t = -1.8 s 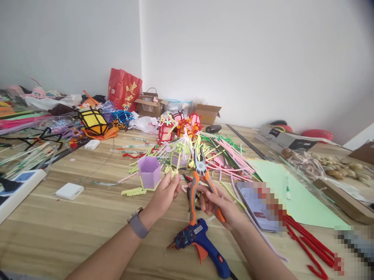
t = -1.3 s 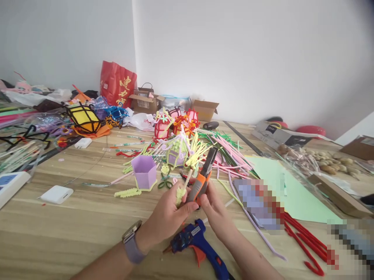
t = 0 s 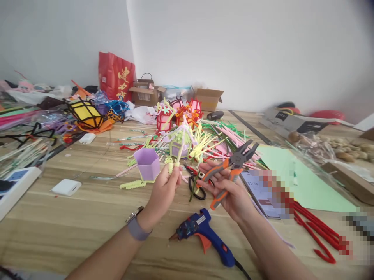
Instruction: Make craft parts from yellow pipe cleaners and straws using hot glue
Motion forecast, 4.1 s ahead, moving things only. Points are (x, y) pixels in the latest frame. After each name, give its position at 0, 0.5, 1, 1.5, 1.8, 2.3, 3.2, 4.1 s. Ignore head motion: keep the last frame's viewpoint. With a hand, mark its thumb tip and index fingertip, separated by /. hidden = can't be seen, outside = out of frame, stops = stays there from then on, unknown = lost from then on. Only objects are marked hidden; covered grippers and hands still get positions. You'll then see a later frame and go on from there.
orange and grey pliers: (231, 169) (226, 168) (220, 185) (217, 179) (223, 171) (220, 180) (205, 188) (215, 195)
bunch of twisted yellow pipe cleaners: (172, 164) (172, 167) (187, 179) (193, 181) (181, 162) (178, 164) (183, 173) (190, 176)
left hand: (178, 165)/(180, 176) (178, 164)/(183, 172) (186, 160)/(190, 170) (194, 165)/(196, 179) (186, 163)/(185, 174) (182, 165)/(181, 173) (187, 173)/(186, 180) (193, 177)/(192, 183)
right hand: (214, 184)/(208, 162) (210, 180)/(206, 162) (194, 188)/(210, 183) (192, 192)/(206, 182) (202, 178)/(207, 176) (217, 192)/(208, 183) (204, 206)/(200, 198) (209, 206)/(210, 205)

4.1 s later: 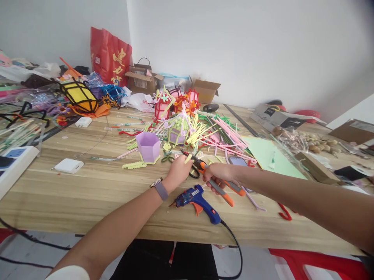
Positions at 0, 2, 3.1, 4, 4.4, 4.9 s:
orange and grey pliers: (209, 173) (211, 156) stops
bunch of twisted yellow pipe cleaners: (188, 159) hidden (184, 166) (183, 168) (181, 164) (181, 167)
left hand: (191, 160)/(190, 165) (134, 165)/(139, 165) (191, 166)/(193, 162) (193, 169)/(198, 170) (189, 163)/(189, 167) (190, 163)/(190, 166)
right hand: (204, 182)/(205, 180) (204, 147)/(205, 146) (181, 183)/(186, 143) (184, 181)/(187, 148) stops

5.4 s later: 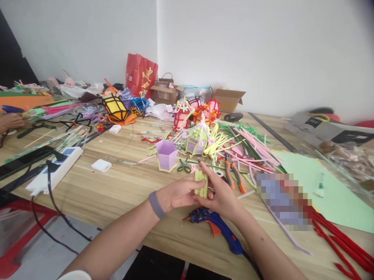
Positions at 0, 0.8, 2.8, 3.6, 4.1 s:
bunch of twisted yellow pipe cleaners: (201, 184) (203, 187) hidden (154, 177) (154, 177)
purple hexagonal paper box: (167, 156) (167, 156) (167, 156) (148, 136) (159, 145)
right hand: (198, 195)/(200, 162) (198, 197)/(201, 164) (241, 161)/(234, 159) (191, 155)/(188, 157) (172, 157)/(171, 153)

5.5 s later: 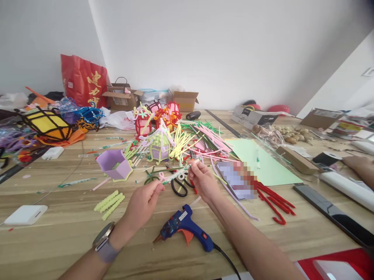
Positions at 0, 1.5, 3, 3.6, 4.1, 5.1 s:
thin wooden stick: (175, 175) (117, 160) (133, 178) (152, 178) (153, 191) (156, 186)
clear wrapper with green print: (178, 173) (110, 150) hidden hidden hidden hidden
left hand: (161, 185)/(162, 194) (130, 167)/(134, 176) (130, 169)/(140, 180) (160, 183)/(163, 176) (169, 190)/(169, 191) (174, 184)/(173, 187)
right hand: (191, 164)/(187, 165) (214, 154)/(215, 157) (177, 178)/(175, 178) (202, 165)/(199, 165) (190, 176)/(185, 178) (193, 162)/(190, 165)

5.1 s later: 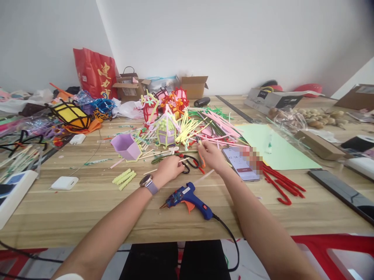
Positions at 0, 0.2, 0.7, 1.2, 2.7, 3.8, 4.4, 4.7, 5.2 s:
thin wooden stick: (164, 166) (165, 165) (160, 165) (163, 162) hidden (152, 179) stops
blue hot glue gun: (188, 197) (188, 197) (188, 197) (188, 197) (189, 197) (205, 150) (204, 154) stops
left hand: (180, 165)/(179, 168) (179, 165)/(178, 167) (174, 163)/(174, 167) (177, 164)/(179, 164) (161, 153)/(161, 157) (171, 157)/(175, 162) (174, 160)/(175, 167) stops
right hand: (198, 145)/(195, 148) (190, 163)/(185, 164) (185, 164)/(186, 166) (189, 163)/(188, 166) (199, 208)/(201, 203) (204, 151)/(202, 159) (202, 153)/(202, 163) stops

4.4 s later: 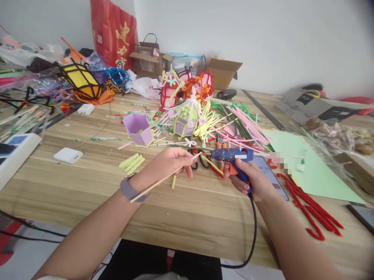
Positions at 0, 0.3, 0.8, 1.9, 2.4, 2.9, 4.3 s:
right hand: (234, 159)/(228, 169) (232, 160)/(226, 170) (232, 161)/(226, 172) (227, 163)/(225, 176) (227, 163)/(226, 178) (227, 162)/(226, 179) (226, 162)/(231, 179)

